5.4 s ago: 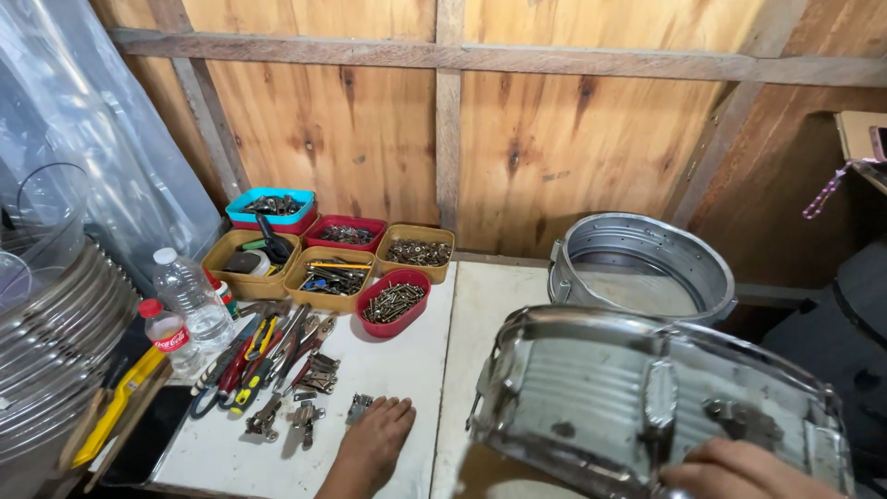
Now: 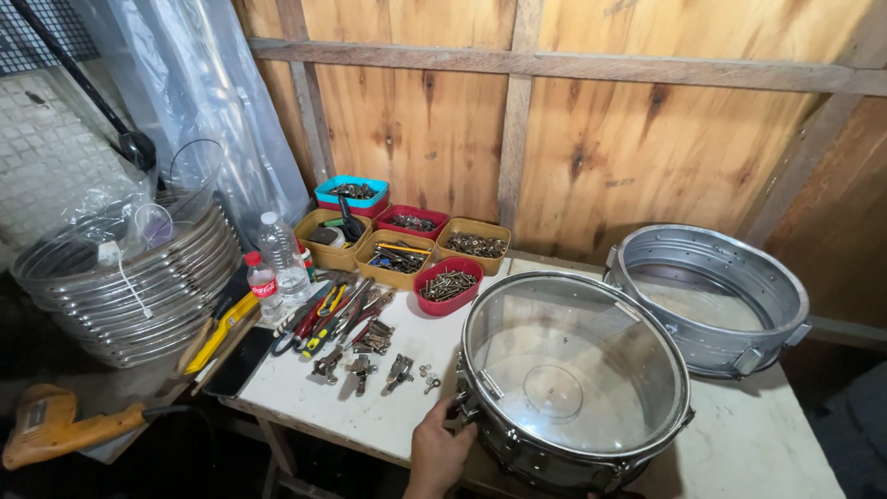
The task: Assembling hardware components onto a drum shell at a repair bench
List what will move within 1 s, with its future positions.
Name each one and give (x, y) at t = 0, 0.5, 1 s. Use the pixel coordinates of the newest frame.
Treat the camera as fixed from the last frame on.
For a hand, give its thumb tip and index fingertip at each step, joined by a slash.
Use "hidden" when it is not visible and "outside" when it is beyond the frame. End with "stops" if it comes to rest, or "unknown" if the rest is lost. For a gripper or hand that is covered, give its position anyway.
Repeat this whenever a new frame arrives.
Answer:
chrome snare drum with clear heads: (574, 381) (570, 390) (581, 407)
left hand: (475, 425)/(458, 397) (458, 445)/(452, 407) (495, 475)/(500, 412)

